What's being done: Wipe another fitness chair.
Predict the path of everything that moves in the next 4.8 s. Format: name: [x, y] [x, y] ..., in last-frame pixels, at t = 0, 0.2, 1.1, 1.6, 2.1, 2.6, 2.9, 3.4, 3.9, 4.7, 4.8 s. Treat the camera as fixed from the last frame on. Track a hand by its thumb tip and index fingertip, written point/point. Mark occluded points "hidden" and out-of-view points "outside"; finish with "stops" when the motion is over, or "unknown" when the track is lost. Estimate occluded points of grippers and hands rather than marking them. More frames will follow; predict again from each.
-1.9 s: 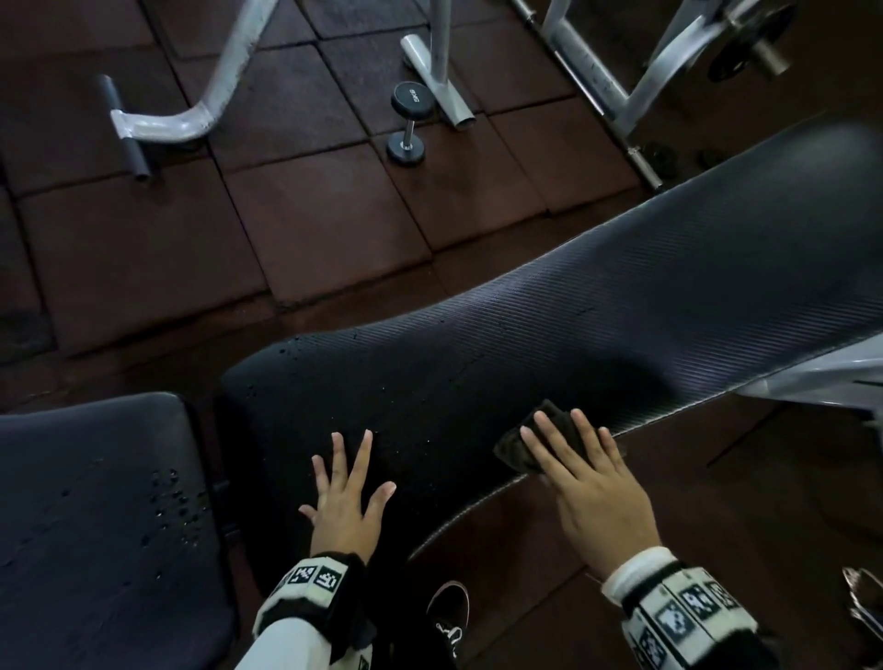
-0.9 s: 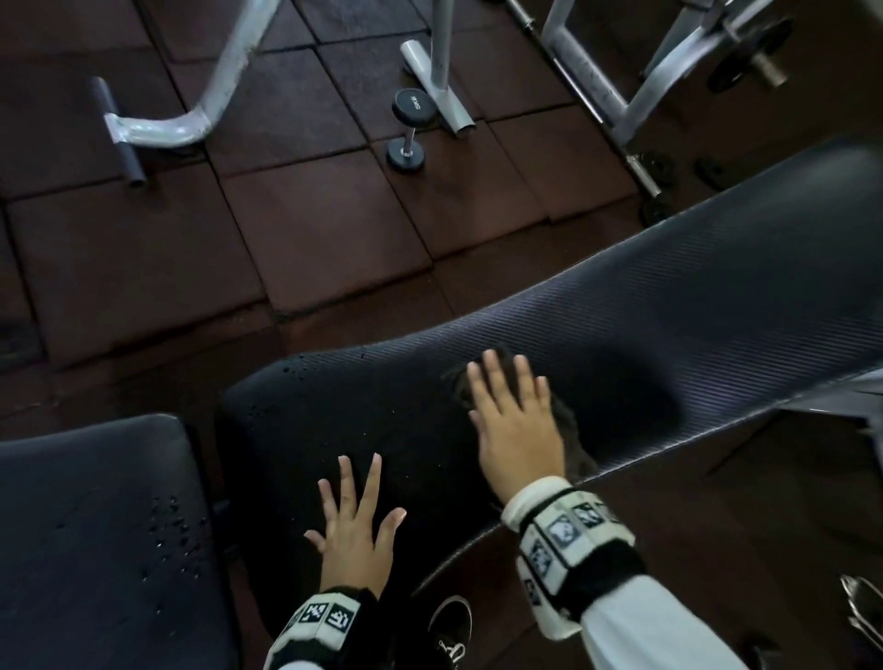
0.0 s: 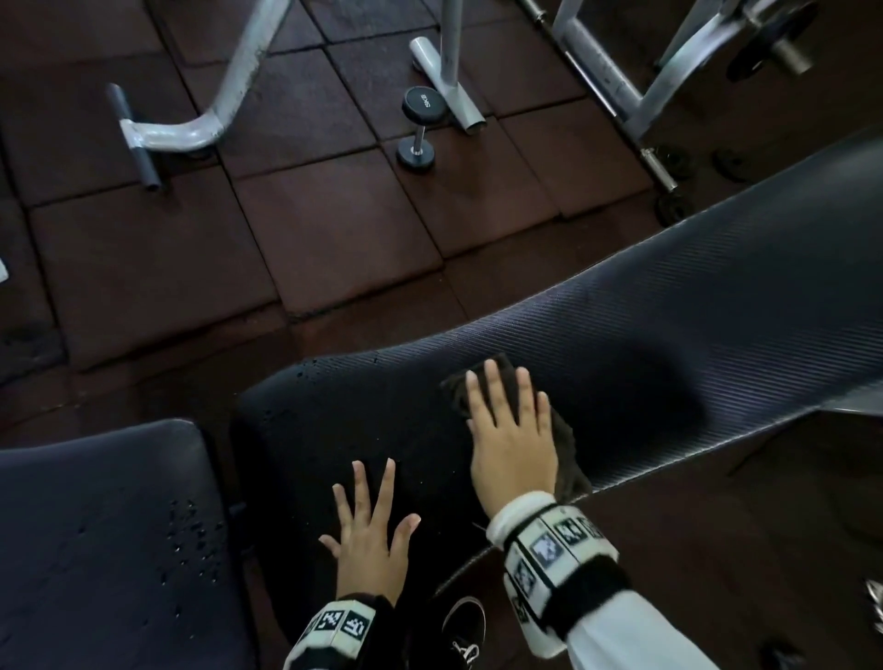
dark olive cleaning cloth: [510, 419] [504, 353] [492, 314] [388, 350] [435, 415] [371, 394] [447, 397] [372, 399] [470, 412] [435, 564] [455, 542]
left hand: [414, 513]/[386, 463] [415, 513]/[389, 462] [403, 518]/[361, 480] [355, 563]/[313, 550] [356, 559]/[314, 550] [358, 560]/[315, 552] [359, 561]/[317, 550] [356, 573]/[315, 553] [359, 563]/[317, 549] outside/[187, 636] outside/[186, 637]
right hand: [478, 434]/[475, 390] [476, 349]/[468, 307] [455, 326]/[458, 323] [367, 370]/[350, 347] [441, 442]/[398, 453] [369, 420]/[327, 416] [450, 421]/[402, 434] [383, 423]/[326, 428] [467, 453]/[437, 441] [460, 640]/[424, 631] [465, 604]/[424, 585]

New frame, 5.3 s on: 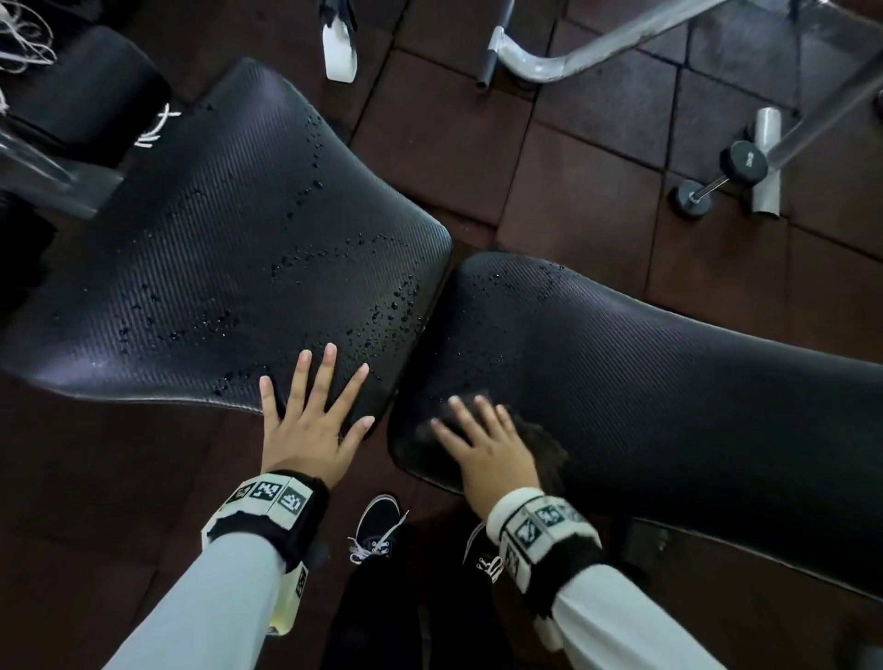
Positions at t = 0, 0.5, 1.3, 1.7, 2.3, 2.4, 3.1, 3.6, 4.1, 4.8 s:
dark olive cleaning cloth: [488, 445] [598, 442] [604, 409] [528, 325] [576, 362] [556, 355] [586, 334] [495, 262] [533, 335] [515, 319]
left hand: [367, 414]/[358, 365] [367, 414]/[358, 366] [370, 369]/[334, 316] [370, 372]/[333, 320] [368, 372]/[334, 323] [368, 373]/[333, 324] [367, 372]/[332, 326] [369, 374]/[334, 324] [408, 367]/[359, 333] [558, 325]/[528, 291]
right hand: [477, 500]/[450, 452] [580, 448]/[554, 406] [571, 428]/[559, 404] [507, 330]/[483, 306] [550, 385]/[529, 373] [522, 376]/[496, 356] [564, 355]/[535, 331] [493, 271]/[473, 252] [551, 314]/[548, 282] [619, 313]/[643, 296]

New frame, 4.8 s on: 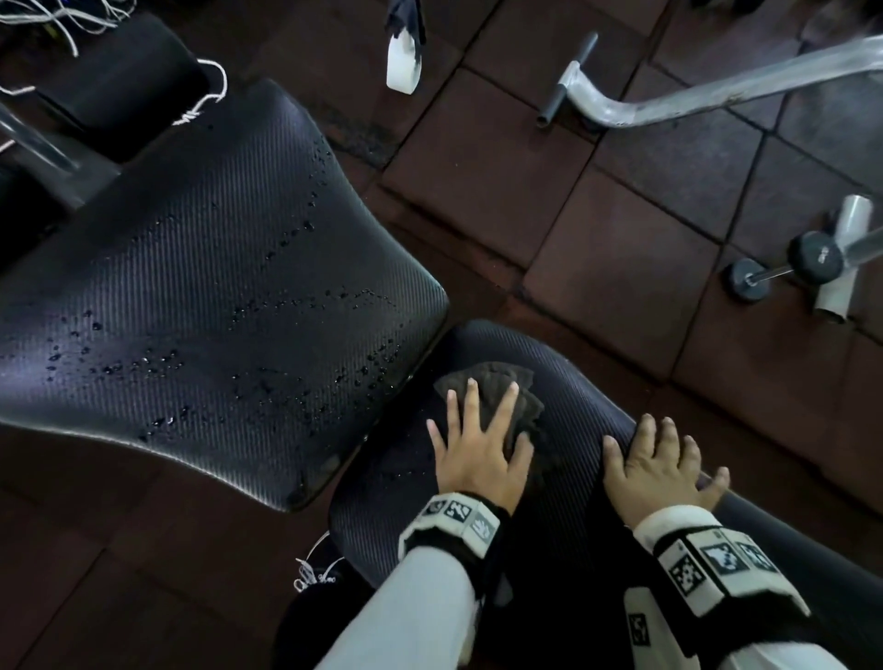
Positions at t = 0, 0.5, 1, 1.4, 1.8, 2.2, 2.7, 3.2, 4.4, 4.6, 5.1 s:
dark olive cleaning cloth: [493, 414] [389, 477] [455, 458] [367, 474] [445, 505] [368, 478] [475, 472] [482, 488] [707, 473] [685, 452] [574, 359]
left hand: [537, 436]/[516, 383] [397, 470]/[382, 427] [503, 484]/[490, 443] [374, 483]/[364, 442] [471, 560]/[470, 490] [377, 495]/[363, 447] [523, 492]/[502, 481] [415, 509]/[399, 459] [438, 527]/[399, 465] [437, 520]/[399, 462] [425, 527]/[395, 463]
right hand: [613, 436]/[648, 417] [613, 436]/[648, 419] [613, 437]/[647, 419] [613, 437]/[647, 420] [612, 436]/[647, 421] [612, 438]/[647, 420] [612, 437]/[647, 419] [506, 459]/[533, 405] [687, 466]/[710, 484] [669, 454]/[691, 472] [564, 370]/[574, 346]

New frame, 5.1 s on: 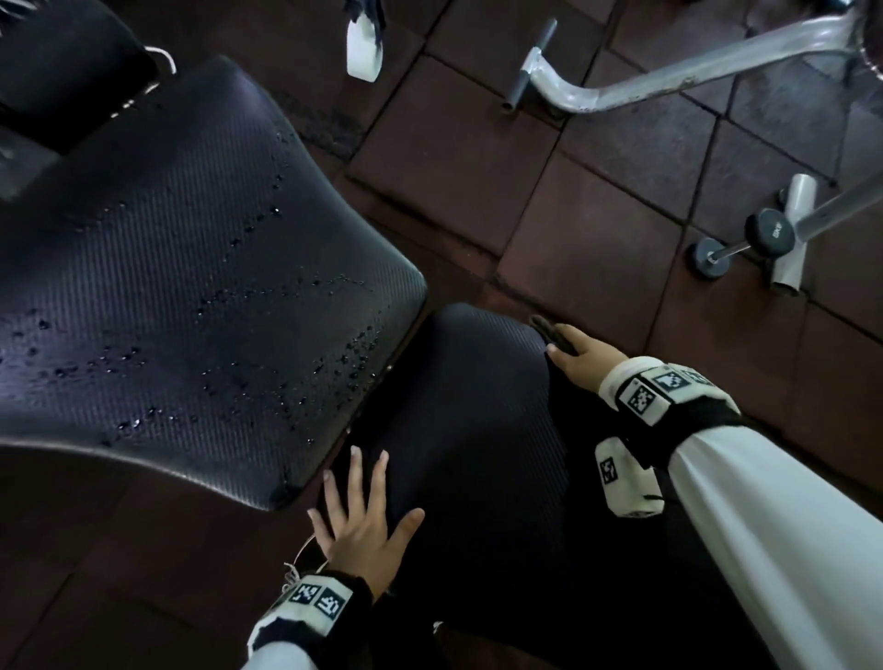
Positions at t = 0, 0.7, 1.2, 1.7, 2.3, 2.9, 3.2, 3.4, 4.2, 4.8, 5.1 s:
dark olive cleaning cloth: [555, 336] [430, 335] [365, 434] [337, 482] [674, 536] outside outside outside [386, 603] [317, 548] [182, 452]
left hand: [417, 512]/[381, 452] [383, 526]/[366, 472] [363, 568]/[331, 512] [364, 570]/[331, 514] [444, 538]/[402, 464] [431, 529]/[399, 459] [430, 531]/[402, 461] [420, 543]/[407, 464] [330, 525]/[383, 486] [208, 469]/[263, 440] [58, 364]/[106, 317]
right hand: [546, 347]/[553, 324] [405, 354]/[398, 332] [351, 452]/[335, 429] [361, 489]/[329, 470] [661, 579]/[681, 527] outside outside outside [377, 582]/[412, 609] [257, 565]/[321, 542] [132, 485]/[179, 434]

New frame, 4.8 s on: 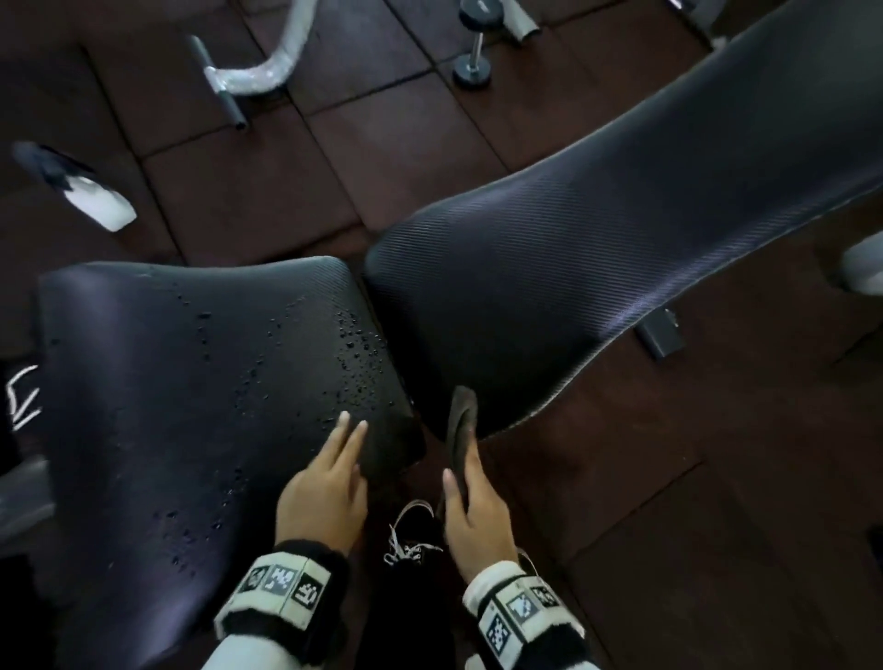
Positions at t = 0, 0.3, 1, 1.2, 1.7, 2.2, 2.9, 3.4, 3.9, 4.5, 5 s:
dark olive cleaning cloth: [461, 428] [336, 459] [289, 403] [358, 375] [270, 463] [382, 421] [375, 388] [313, 399] [295, 263] [266, 359] [321, 280]
left hand: [359, 473]/[367, 430] [210, 516]/[197, 477] [190, 535]/[159, 490] [192, 534]/[159, 491] [193, 535]/[162, 490] [193, 534]/[161, 492] [192, 535]/[153, 493] stops
right hand: [444, 474]/[461, 428] [332, 513]/[320, 458] [286, 433]/[277, 389] [347, 397]/[349, 360] [262, 497]/[251, 456] [377, 453]/[381, 408] [374, 409]/[373, 368] [301, 435]/[292, 395] [294, 280]/[284, 253] [261, 392]/[252, 354] [329, 303]/[319, 272]

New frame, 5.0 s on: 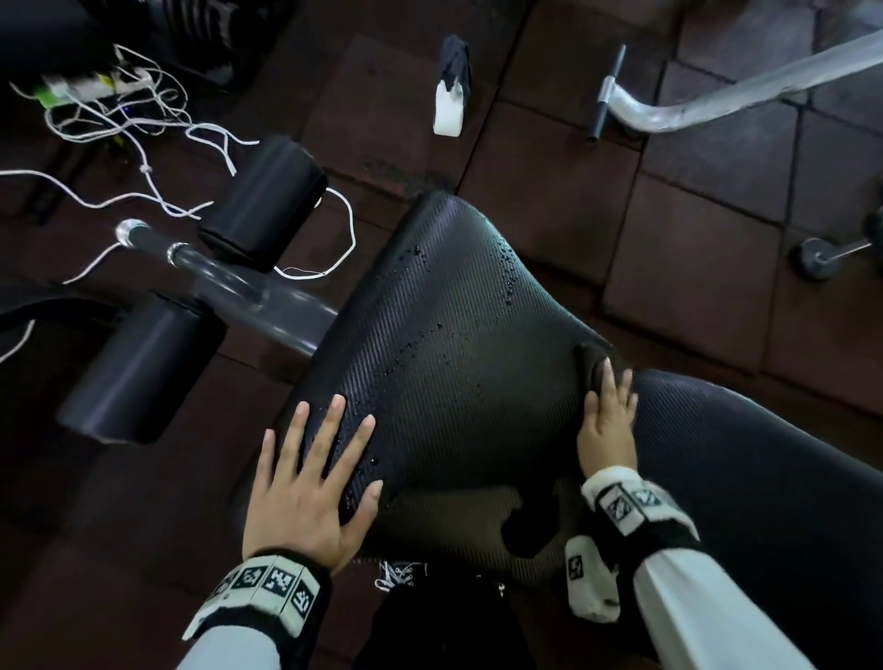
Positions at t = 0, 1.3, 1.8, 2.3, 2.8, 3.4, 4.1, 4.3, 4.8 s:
dark olive cleaning cloth: [602, 370] [424, 263] [515, 311] [443, 221] [445, 292] [437, 305] [420, 436] [422, 359] [400, 499]
left hand: [374, 489]/[365, 424] [376, 491]/[367, 424] [373, 484]/[367, 424] [376, 490]/[366, 423] [376, 492]/[368, 423] [251, 477]/[255, 436] [244, 475]/[260, 439] stops
right hand: [590, 394]/[604, 361] [420, 291]/[402, 254] [499, 340]/[502, 299] [432, 241]/[417, 208] [427, 320]/[420, 279] [426, 331]/[419, 290] [430, 479]/[404, 438] [414, 391]/[404, 346] [410, 559]/[365, 526]

